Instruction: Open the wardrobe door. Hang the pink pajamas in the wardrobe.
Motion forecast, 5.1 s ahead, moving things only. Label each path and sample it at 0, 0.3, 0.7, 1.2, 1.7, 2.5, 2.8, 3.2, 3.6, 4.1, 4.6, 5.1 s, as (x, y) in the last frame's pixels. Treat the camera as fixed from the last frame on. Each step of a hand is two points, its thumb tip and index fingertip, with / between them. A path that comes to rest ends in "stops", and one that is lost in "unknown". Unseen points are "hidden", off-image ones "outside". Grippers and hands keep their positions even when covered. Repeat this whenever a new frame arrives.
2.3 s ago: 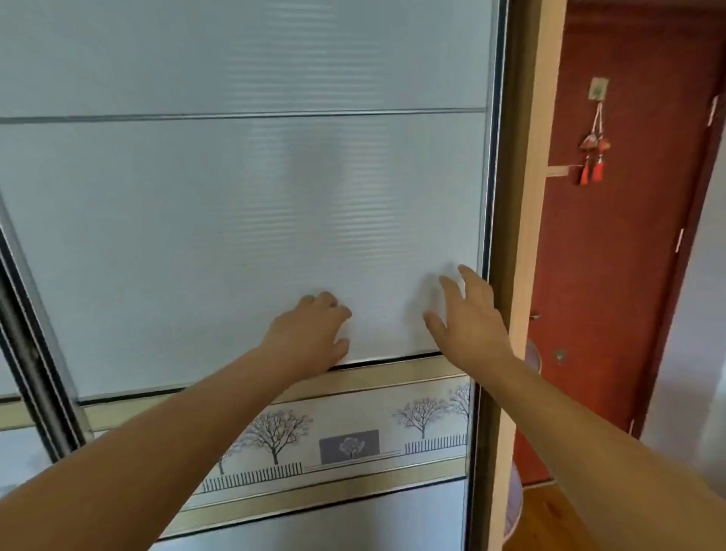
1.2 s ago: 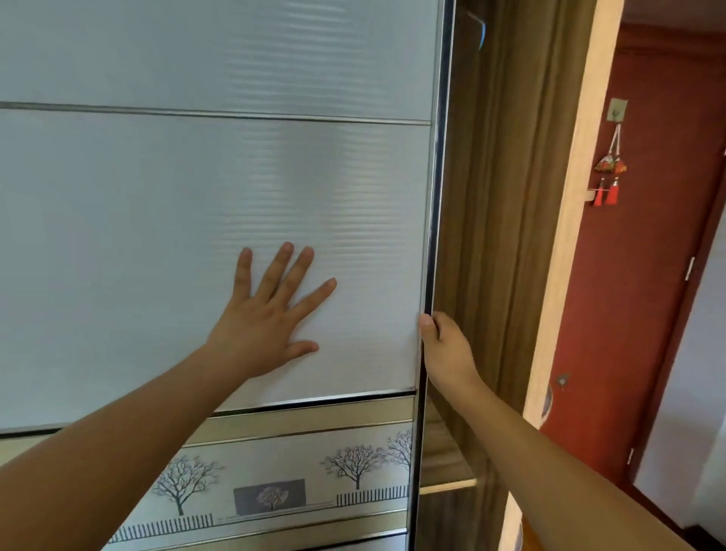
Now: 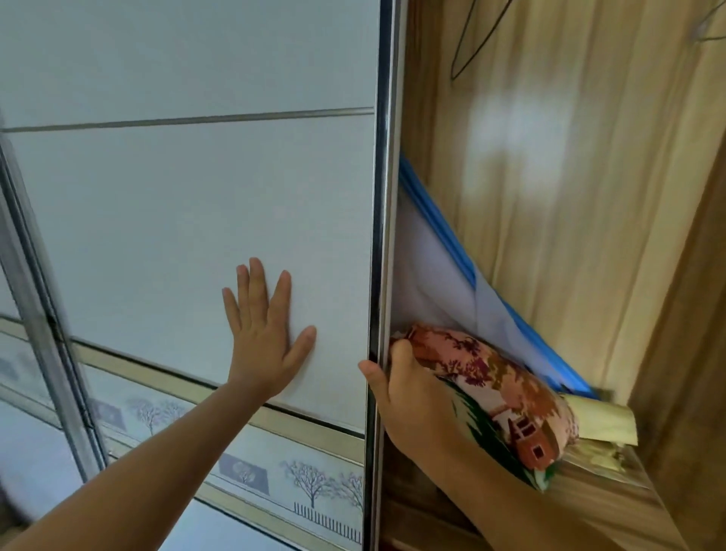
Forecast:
white sliding wardrobe door: (210, 267) (189, 270) (174, 276) (166, 294) (190, 386) (190, 386) hidden hidden hidden hidden hidden hidden
left hand: (311, 319)/(281, 269) (283, 312)/(254, 266) (262, 307)/(223, 263) (248, 321)/(209, 276) outside unknown
right hand: (367, 362)/(386, 363) (329, 360)/(361, 366) (296, 356)/(331, 356) (291, 364)/(312, 354) outside outside unknown

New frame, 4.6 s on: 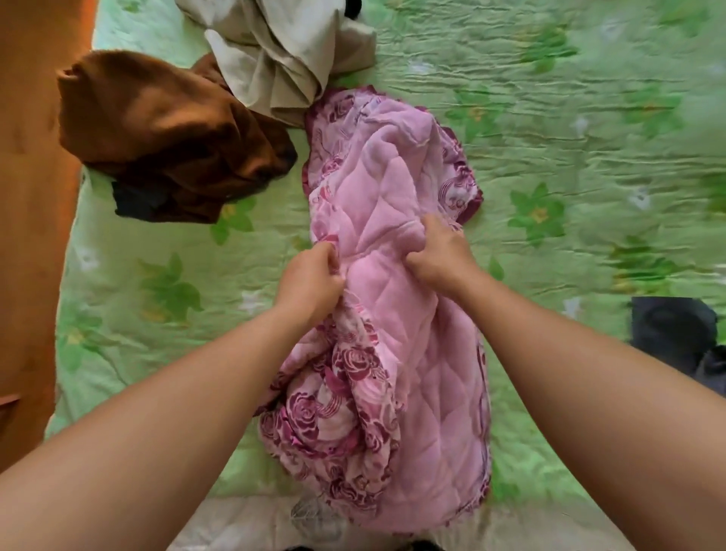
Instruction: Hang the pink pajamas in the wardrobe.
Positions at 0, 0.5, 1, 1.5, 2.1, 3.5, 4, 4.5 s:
pink floral pajama top: (386, 307) (375, 321) (381, 335) (382, 335) (384, 340) (383, 351) (333, 350) hidden
left hand: (333, 279)/(336, 273) (243, 375)/(241, 352) (315, 316)/(315, 259) (317, 336)/(288, 311) (342, 356)/(304, 309) (317, 284)/(314, 282) (113, 272)/(70, 249) unknown
right hand: (415, 257)/(421, 237) (298, 355)/(286, 339) (337, 408)/(347, 396) (379, 307)/(348, 254) (375, 325)/(367, 319) (418, 222)/(416, 208) (435, 206)/(459, 164) unknown

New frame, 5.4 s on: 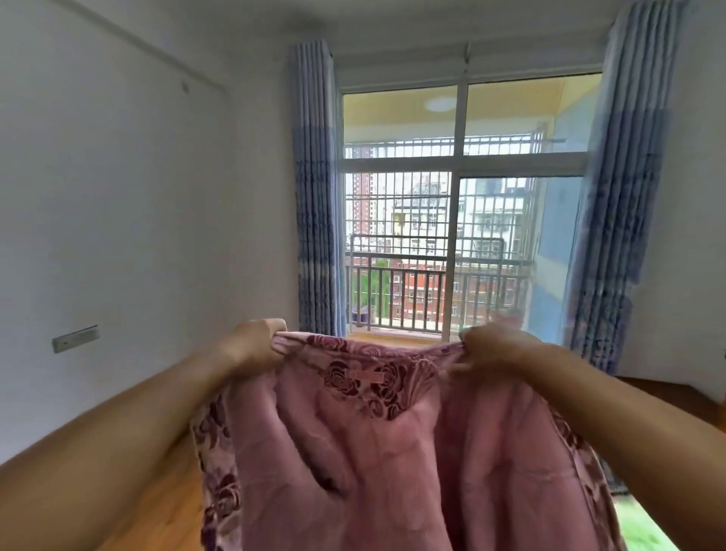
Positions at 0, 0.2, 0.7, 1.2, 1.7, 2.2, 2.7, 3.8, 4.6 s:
pink floral pajama top: (391, 449) (367, 467) outside outside hidden hidden hidden hidden hidden
left hand: (286, 352)/(281, 347) (283, 380)/(260, 377) outside unknown
right hand: (442, 370)/(471, 357) (410, 373)/(445, 359) (221, 419)/(274, 397) outside unknown

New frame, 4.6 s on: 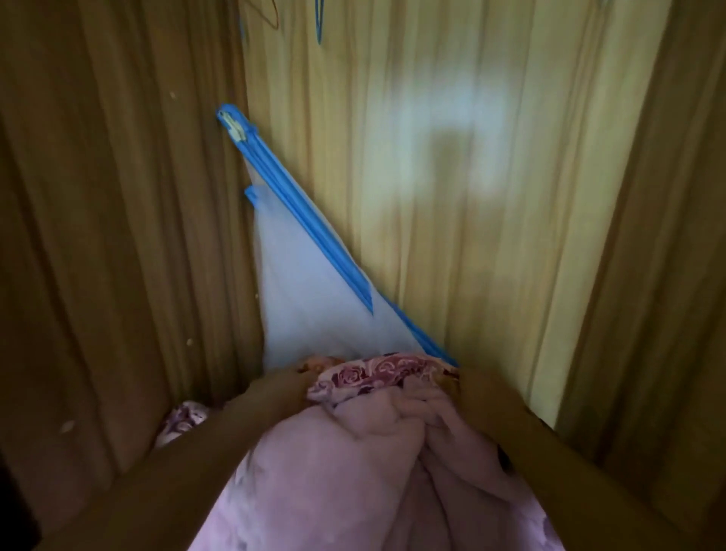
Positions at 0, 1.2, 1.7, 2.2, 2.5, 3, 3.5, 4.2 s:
pink floral pajama top: (380, 460) hidden hidden (411, 372) (411, 372) (382, 507) (454, 513) (376, 499)
blue wire hanger: hidden outside outside (493, 100) (355, 243) (324, 382) (392, 396) (371, 383)
left hand: (326, 396)/(326, 372) (548, 36)/outside outside (484, 44)/(478, 63) (368, 154)/(388, 170) (342, 316)/(355, 326) (414, 319)/(428, 319) (334, 338)/(340, 306)
right hand: (437, 373)/(444, 375) outside unknown

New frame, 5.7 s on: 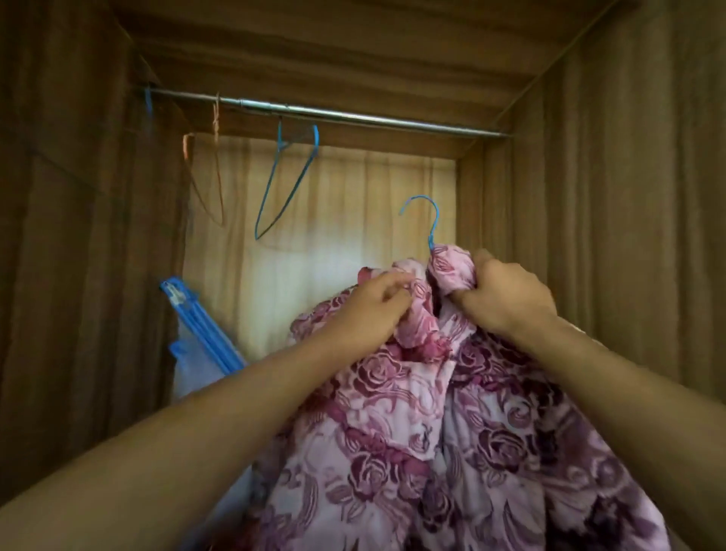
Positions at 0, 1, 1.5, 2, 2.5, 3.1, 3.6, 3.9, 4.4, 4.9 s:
pink floral pajama top: (442, 415) (481, 304) (509, 252) (505, 251) (499, 265) (483, 281) (471, 316) (460, 344) (462, 403) (462, 403)
blue wire hanger: (431, 241) (460, 195) (486, 142) (478, 156) (471, 166) (463, 169) (463, 169) (463, 169) (463, 169) hidden
left hand: (404, 296)/(416, 279) (424, 237)/(420, 209) (451, 183)/(439, 166) (456, 193)/(443, 181) (474, 197)/(454, 190) (436, 234)/(444, 225) (422, 273)/(428, 271) (387, 358)/(384, 358) (371, 527)/(360, 517) outside
right hand: (449, 283)/(473, 268) (496, 221)/(517, 187) (540, 141)/(548, 128) (518, 144)/(523, 140) (478, 193)/(486, 173) (477, 237)/(467, 223) (458, 281)/(453, 264) (450, 362)/(457, 359) outside outside

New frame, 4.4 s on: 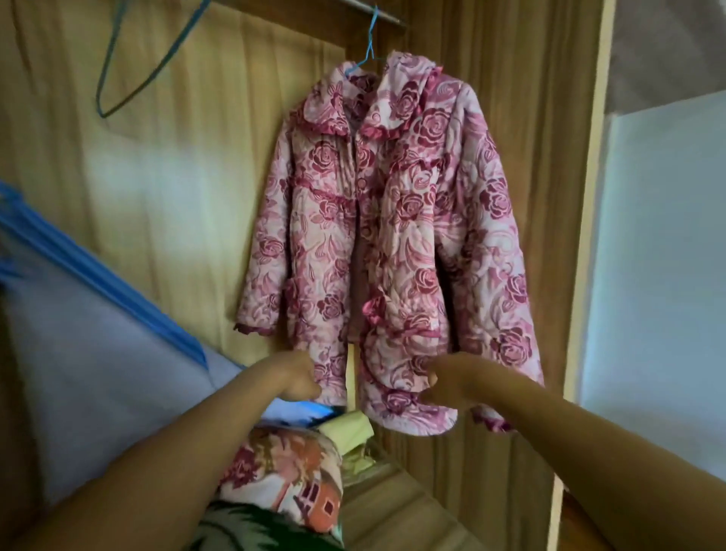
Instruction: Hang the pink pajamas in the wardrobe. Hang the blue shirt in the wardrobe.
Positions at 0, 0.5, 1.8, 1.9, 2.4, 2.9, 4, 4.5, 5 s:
left hand: (315, 390)/(300, 387) outside outside outside outside outside outside outside outside
right hand: (415, 394)/(423, 373) outside outside outside outside outside outside outside outside

